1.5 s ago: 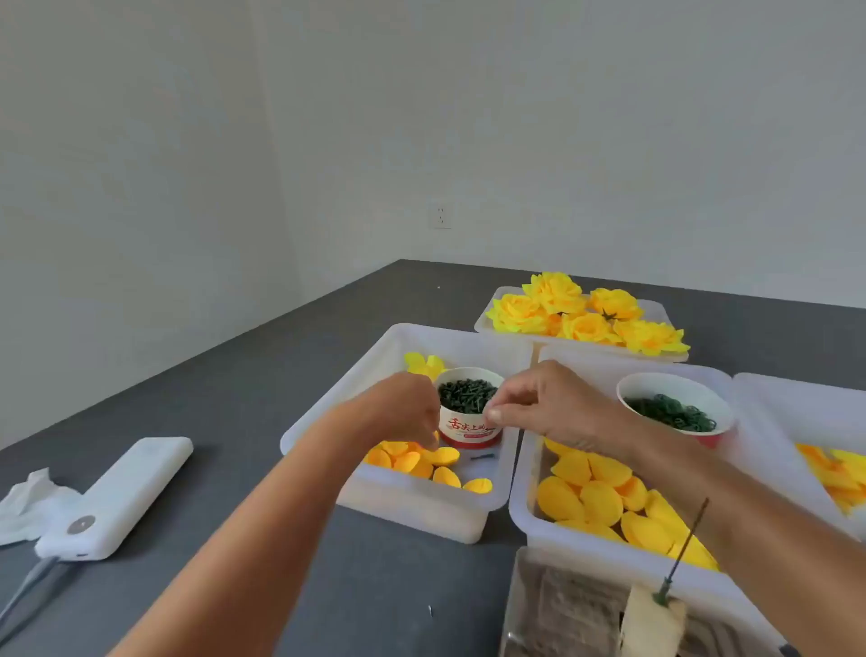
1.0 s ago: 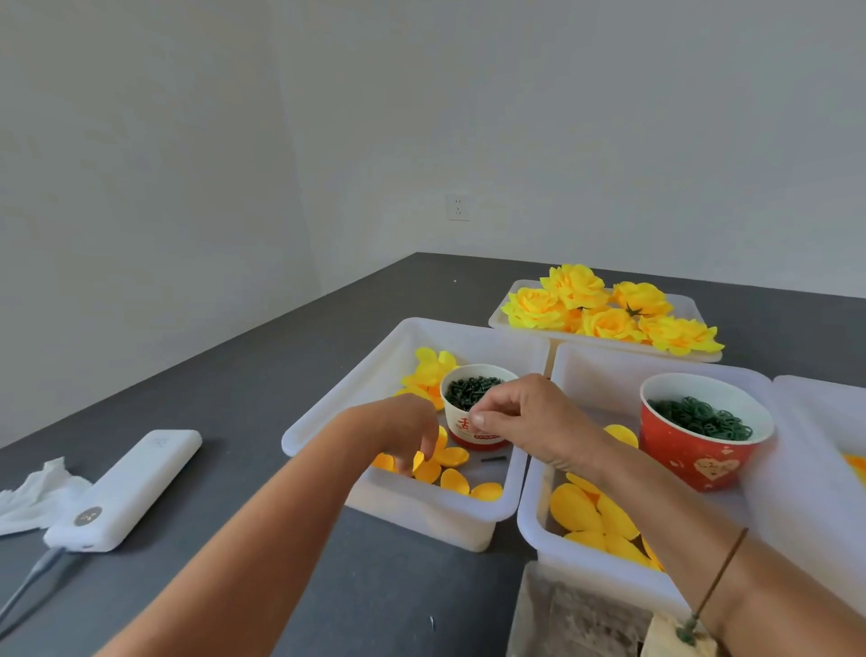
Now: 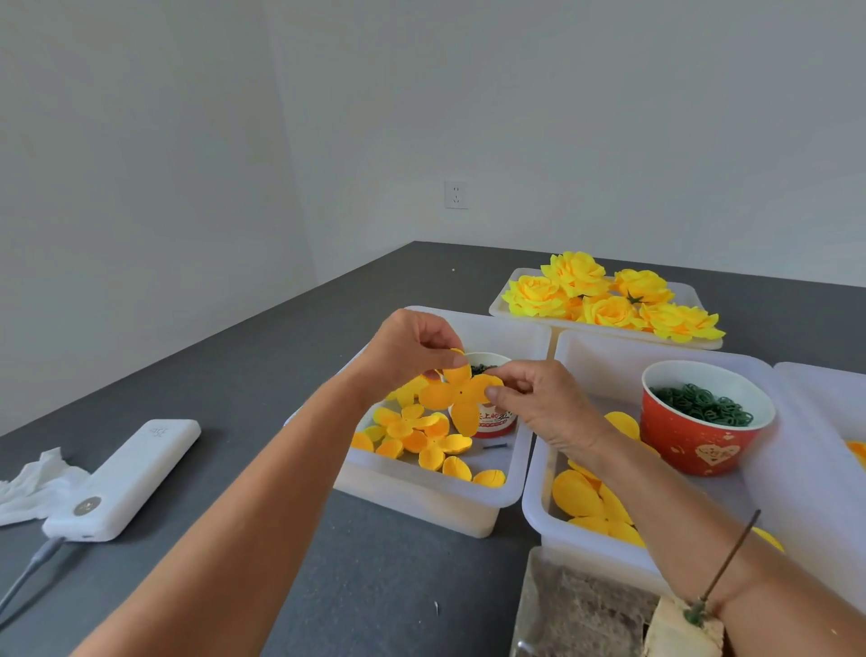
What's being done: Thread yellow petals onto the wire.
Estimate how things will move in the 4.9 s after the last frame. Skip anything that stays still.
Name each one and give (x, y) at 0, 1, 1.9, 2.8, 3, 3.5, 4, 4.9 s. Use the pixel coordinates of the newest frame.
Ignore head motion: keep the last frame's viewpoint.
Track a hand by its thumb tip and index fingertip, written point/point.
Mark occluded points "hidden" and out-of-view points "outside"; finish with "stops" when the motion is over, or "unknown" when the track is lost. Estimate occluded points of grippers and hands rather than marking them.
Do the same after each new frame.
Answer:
small golden-yellow petal piece: (460, 393) (442, 367) (523, 368) (517, 386) (520, 387) (496, 356) (515, 380) (494, 352)
small lime-yellow petal piece: hidden hidden hidden hidden hidden hidden (522, 402) (531, 369)
left hand: (462, 361)/(461, 357) (425, 365)/(426, 374) (515, 365)/(510, 365) (526, 366)/(521, 356) (528, 374)/(529, 367) (492, 344)/(496, 346) (521, 361)/(520, 335) (481, 337)/(488, 339)
right hand: (484, 387)/(471, 377) (490, 385)/(480, 384) (537, 359)/(531, 365) (522, 366)/(540, 386) (523, 367)/(548, 389) (520, 368)/(523, 376) (520, 363)/(556, 396) (531, 354)/(543, 373)

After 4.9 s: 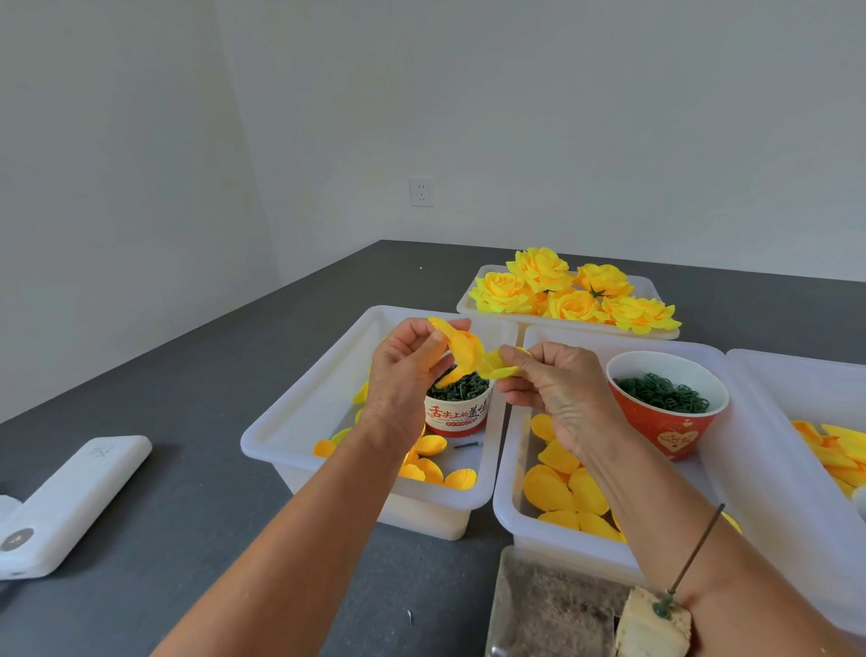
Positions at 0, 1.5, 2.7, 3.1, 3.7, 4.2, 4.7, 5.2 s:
small golden-yellow petal piece: (459, 351) (440, 453) stops
small lime-yellow petal piece: (498, 366) (476, 393) (453, 465) hidden hidden hidden hidden hidden
round golden-yellow petal piece: hidden hidden (574, 437) (580, 436) (581, 386) (608, 401) (612, 418) (622, 414)
left hand: (447, 335)/(455, 337) (479, 380)/(472, 384) (488, 371)/(465, 370) (558, 373)/(564, 379) (608, 387)/(585, 356) (612, 388)/(605, 390) (618, 430)/(600, 377) (623, 414)/(591, 374)
right hand: (498, 351)/(511, 370) (487, 370)/(485, 367) (585, 492)/(606, 480) (594, 445)/(622, 452) (601, 406)/(604, 394) (620, 382)/(633, 391) (605, 399)/(596, 399) (613, 392)/(619, 390)

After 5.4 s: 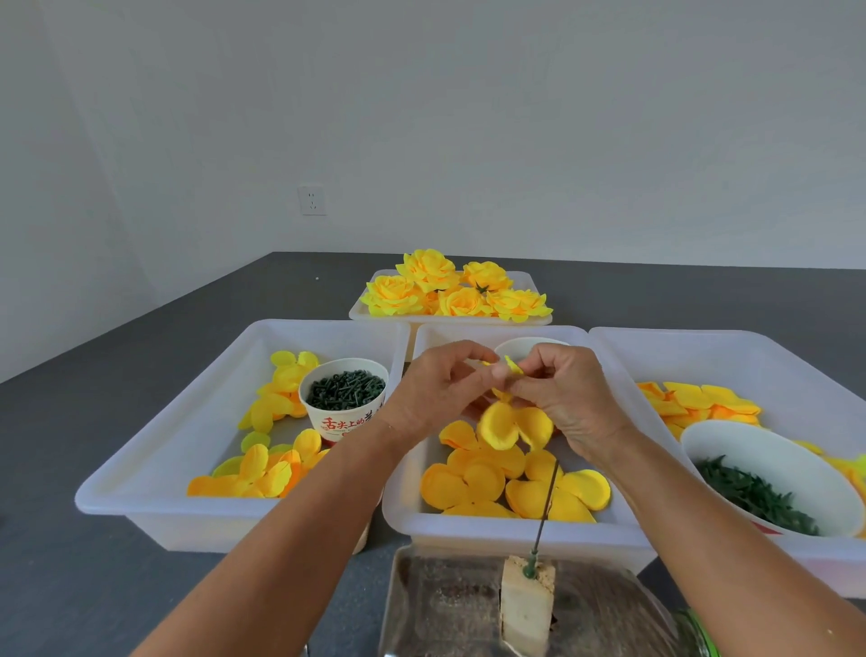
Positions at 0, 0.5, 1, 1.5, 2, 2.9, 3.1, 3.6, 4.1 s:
round golden-yellow petal piece: (511, 409) (456, 377) (446, 359) (480, 378) (475, 393) (506, 406) (516, 407) (526, 367) (524, 358)
round lime-yellow petal piece: hidden (539, 371) (517, 446) (526, 471) stops
round lime-yellow petal piece: hidden hidden hidden hidden hidden (501, 375) (475, 374) (484, 396) (506, 399)
left hand: (503, 370)/(498, 368) (427, 361)/(438, 352) (432, 335)/(419, 318) (487, 361)/(476, 338) (492, 379)/(475, 377) (482, 360)/(481, 359) (453, 338)/(451, 340) (487, 382)/(476, 381) (498, 400)/(507, 389)
right hand: (488, 379)/(513, 386) (539, 342)/(557, 342) (480, 422)/(500, 422) (497, 371)/(513, 386) (491, 382)/(495, 389) (515, 363)/(538, 390) (529, 361)/(556, 394) (558, 335)/(562, 373) (546, 353)/(539, 360)

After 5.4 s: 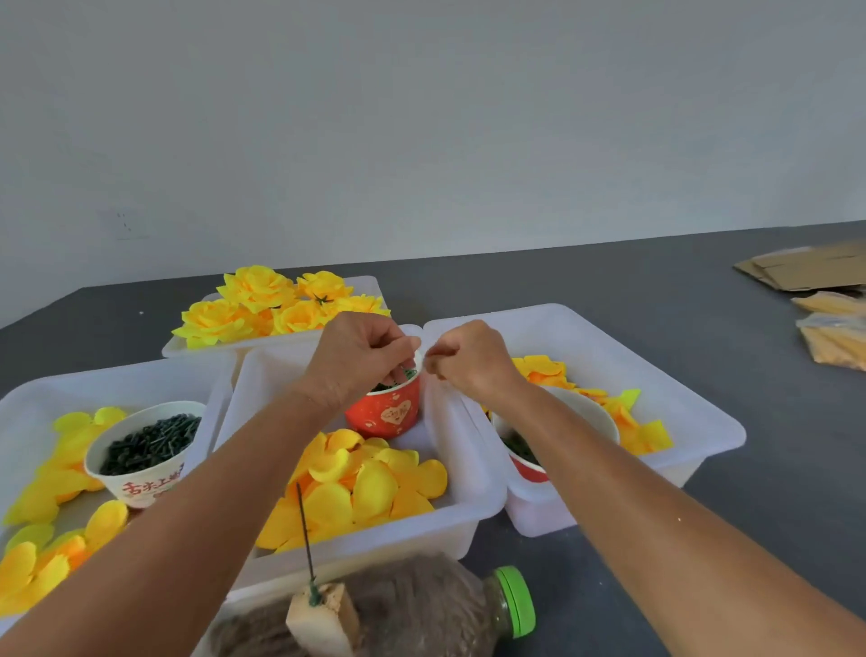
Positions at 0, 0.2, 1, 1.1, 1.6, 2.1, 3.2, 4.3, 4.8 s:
pointed golden-yellow petal piece: (539, 371) (539, 371) (503, 358) (506, 346) (390, 328) (377, 322) (388, 366) (383, 364) (386, 351)
left hand: (412, 339)/(407, 361) (434, 337)/(430, 358) (433, 353)/(427, 369) (431, 353)/(425, 369) (424, 334)/(413, 327) (422, 338)/(410, 324) (428, 350)/(424, 338) (401, 324)/(414, 346) (413, 337)/(410, 338)
right hand: (426, 361)/(423, 364) (489, 343)/(488, 341) (535, 349)/(527, 355) (545, 341)/(531, 332) (434, 334)/(427, 327) (429, 348)/(425, 350) (436, 351)/(424, 341) (426, 339)/(422, 352) (443, 324)/(432, 330)

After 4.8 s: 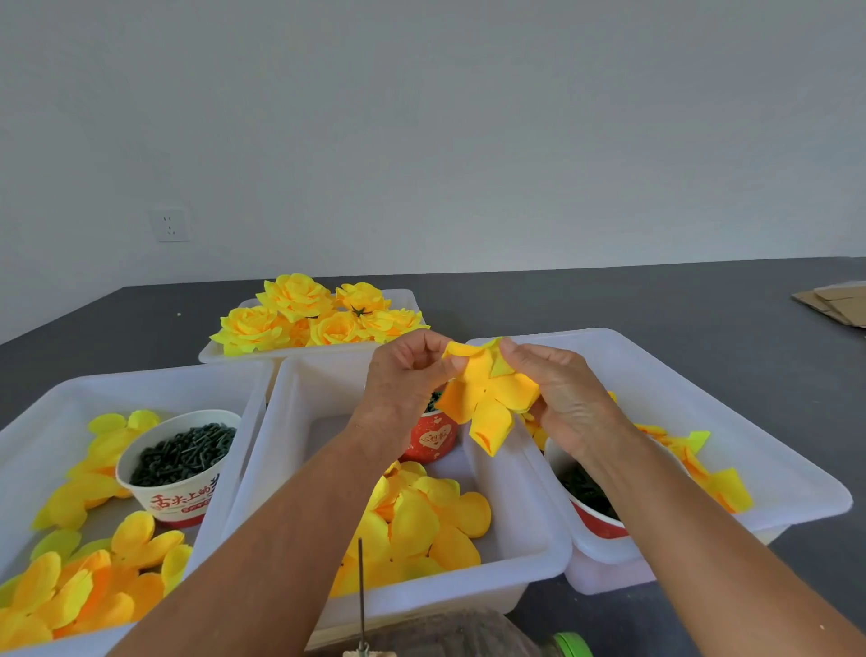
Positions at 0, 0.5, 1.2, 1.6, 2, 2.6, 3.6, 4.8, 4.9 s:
pointed golden-yellow petal piece: (484, 390) (487, 367) (478, 378) (478, 392) (470, 390) (491, 395) (488, 392) (459, 366) (459, 366)
pointed lime-yellow petal piece: hidden (545, 379) (553, 380) (544, 399) hidden hidden hidden hidden hidden
left hand: (463, 359)/(461, 359) (457, 344)/(457, 344) (450, 348)/(446, 359) (455, 351)/(448, 361) (441, 348)/(440, 359) (468, 365)/(447, 374) (479, 355)/(456, 366) (441, 349)/(430, 358) (441, 348)/(434, 355)
right hand: (498, 347)/(481, 352) (550, 342)/(559, 361) (572, 339)/(576, 361) (563, 369)/(560, 366) (481, 358)/(488, 350) (489, 361)/(518, 379) (489, 359)/(499, 372) (569, 336)/(576, 359) (562, 349)/(566, 356)

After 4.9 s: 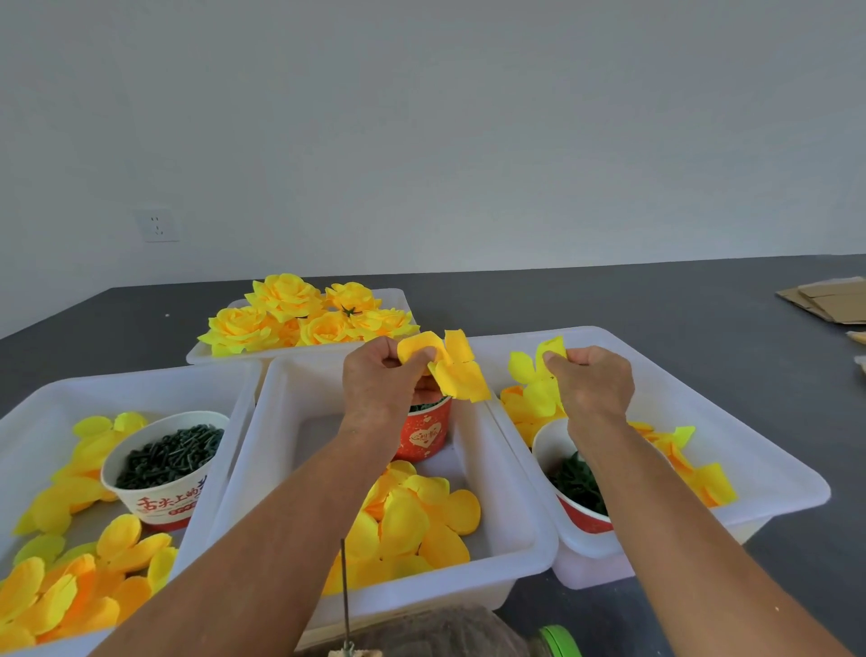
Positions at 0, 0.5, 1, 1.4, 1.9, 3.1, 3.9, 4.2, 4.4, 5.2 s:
pointed golden-yellow petal piece: (448, 364) (446, 359) (459, 367) (471, 385) (470, 398) (460, 384) (448, 399) (461, 392) (470, 389) (441, 356)
pointed lime-yellow petal piece: hidden hidden hidden hidden hidden hidden hidden (487, 376) (488, 369) (516, 350)
left hand: (430, 347)/(423, 354) (429, 346)/(429, 352) (440, 358)/(436, 361) (460, 356)/(462, 355) (457, 357)/(467, 359) (434, 350)/(437, 372) (437, 356)/(428, 369) (447, 358)/(434, 372) (456, 364)/(443, 374) (420, 346)/(404, 358)
right hand: (550, 347)/(554, 354) (528, 341)/(541, 327) (472, 360)/(472, 381) (470, 356)/(484, 378) (472, 371)/(467, 373) (490, 349)/(485, 353) (469, 385)/(454, 387) (468, 385)/(475, 358) (469, 371)/(514, 328) (516, 345)/(528, 342)

